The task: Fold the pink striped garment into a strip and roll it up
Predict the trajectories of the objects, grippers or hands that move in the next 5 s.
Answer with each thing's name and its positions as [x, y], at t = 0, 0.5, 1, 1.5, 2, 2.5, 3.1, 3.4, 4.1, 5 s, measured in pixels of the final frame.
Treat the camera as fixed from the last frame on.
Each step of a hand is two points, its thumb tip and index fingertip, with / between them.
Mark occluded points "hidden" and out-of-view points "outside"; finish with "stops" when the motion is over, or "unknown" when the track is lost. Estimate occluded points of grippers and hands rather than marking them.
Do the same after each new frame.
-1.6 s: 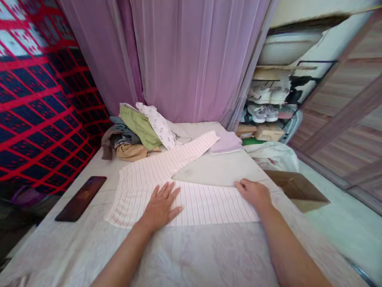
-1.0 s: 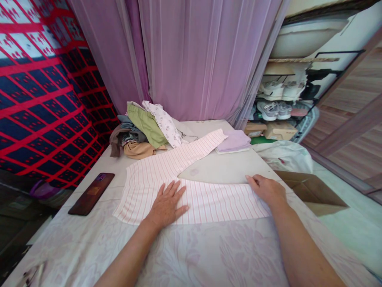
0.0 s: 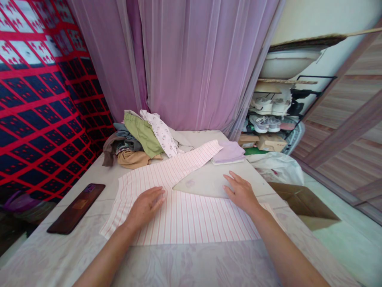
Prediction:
pink striped pants: [182, 206] [182, 206] [176, 202] [182, 208] [189, 209] [193, 211] [192, 212] [191, 210] [186, 188] [186, 187]
left hand: [163, 198]/[165, 192] [130, 174]/[130, 170] [126, 176]/[125, 178] [113, 189]/[115, 189] [109, 226]/[109, 224] [108, 237]/[110, 231] [108, 217]/[113, 214] [136, 201]/[135, 194] [136, 182]/[136, 174] [174, 170]/[172, 169]
right hand: [225, 186]/[223, 176] [217, 142]/[218, 137] [216, 143]/[216, 142] [252, 162]/[253, 159] [269, 206]/[266, 203] [279, 221]/[273, 216] [270, 204]/[266, 204] [255, 205]/[253, 201] [240, 175]/[237, 173] [244, 179]/[244, 173]

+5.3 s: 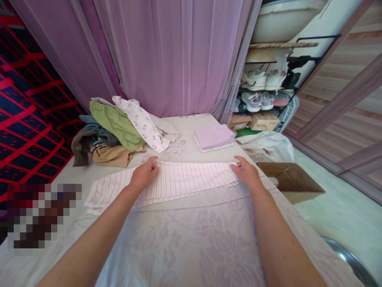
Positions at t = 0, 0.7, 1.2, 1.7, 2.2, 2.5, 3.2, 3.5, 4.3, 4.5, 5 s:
left hand: [157, 168]/[157, 160] [167, 197]/[167, 198] [167, 199]/[167, 199] [167, 199]/[167, 198] [181, 212]/[182, 192] [185, 211]/[184, 188] [185, 211]/[186, 190] stops
right hand: [231, 165]/[233, 158] [233, 165]/[235, 158] [235, 168]/[234, 160] [235, 166]/[235, 160] [229, 163]/[228, 155] [203, 173]/[202, 163] [205, 163]/[204, 163] [204, 165]/[202, 159] [197, 177]/[196, 166] [218, 170]/[214, 162] [239, 173]/[241, 177]

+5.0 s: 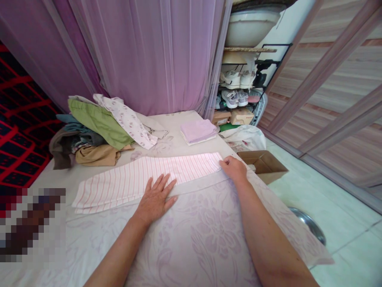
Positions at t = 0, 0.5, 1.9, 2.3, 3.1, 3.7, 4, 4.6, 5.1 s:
pink striped pants: [155, 171] [154, 171] [160, 175] [160, 175] [159, 176] [159, 176] [162, 177] [161, 176] [159, 174]
left hand: [176, 198]/[176, 181] [175, 197]/[176, 180] [110, 203]/[116, 196] [96, 205]/[101, 200] [95, 214]/[101, 209] [92, 214]/[99, 211] [87, 217]/[99, 209] [79, 218]/[88, 214] [160, 202]/[161, 185]
right hand: [221, 161]/[223, 164] [225, 161]/[226, 163] [216, 173]/[213, 168] [219, 170]/[215, 168] [222, 166]/[218, 165] [223, 166]/[219, 164] [224, 169]/[219, 165] [225, 168]/[220, 163] [226, 166]/[219, 160]

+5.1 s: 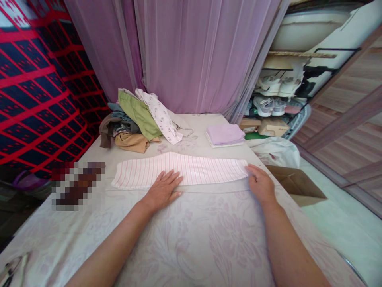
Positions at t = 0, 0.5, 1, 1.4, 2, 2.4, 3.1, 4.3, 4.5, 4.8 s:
left hand: [181, 193]/[183, 178] [184, 192]/[185, 177] [184, 192]/[185, 175] [185, 192]/[184, 175] [185, 192]/[184, 176] [186, 192]/[185, 176] [185, 192]/[186, 176] [211, 193]/[209, 176] [211, 192]/[209, 175] unknown
right hand: [252, 175]/[244, 167] [198, 158]/[196, 157] [197, 154]/[195, 155] [196, 155]/[196, 156] [169, 153]/[173, 157] [168, 152]/[168, 153] [195, 164]/[191, 163] [250, 168]/[250, 170] [250, 167]/[251, 168] [252, 169]/[252, 164]

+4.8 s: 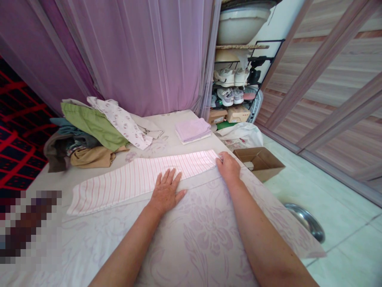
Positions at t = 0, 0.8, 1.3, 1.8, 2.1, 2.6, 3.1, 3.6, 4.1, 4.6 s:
right hand: [219, 159]/[219, 155] [200, 164]/[199, 157] [181, 174]/[178, 164] [196, 162]/[193, 155] [199, 159]/[199, 152] [205, 156]/[201, 154] [195, 159]/[192, 155] [200, 149]/[195, 150] [209, 161]/[203, 162] [218, 161]/[210, 161]

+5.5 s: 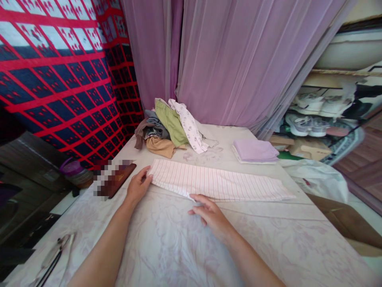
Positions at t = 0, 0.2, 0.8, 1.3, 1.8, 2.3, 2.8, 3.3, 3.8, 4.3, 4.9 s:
left hand: [151, 175]/[149, 168] [150, 176]/[151, 169] [173, 195]/[178, 187] [171, 197]/[175, 189] [164, 189]/[168, 179] [151, 180]/[151, 169] [150, 179]/[153, 171] [165, 196]/[175, 191] [152, 183]/[149, 172] [151, 180]/[146, 170] [150, 175]/[148, 174]
right hand: [192, 209]/[187, 198] [189, 208]/[186, 198] [188, 207]/[186, 197] [188, 206]/[186, 196] [185, 204]/[181, 199] [184, 205]/[181, 198] [183, 205]/[181, 197] [184, 204]/[181, 197] [187, 202]/[186, 192] [203, 202]/[201, 195] [251, 202]/[245, 197]

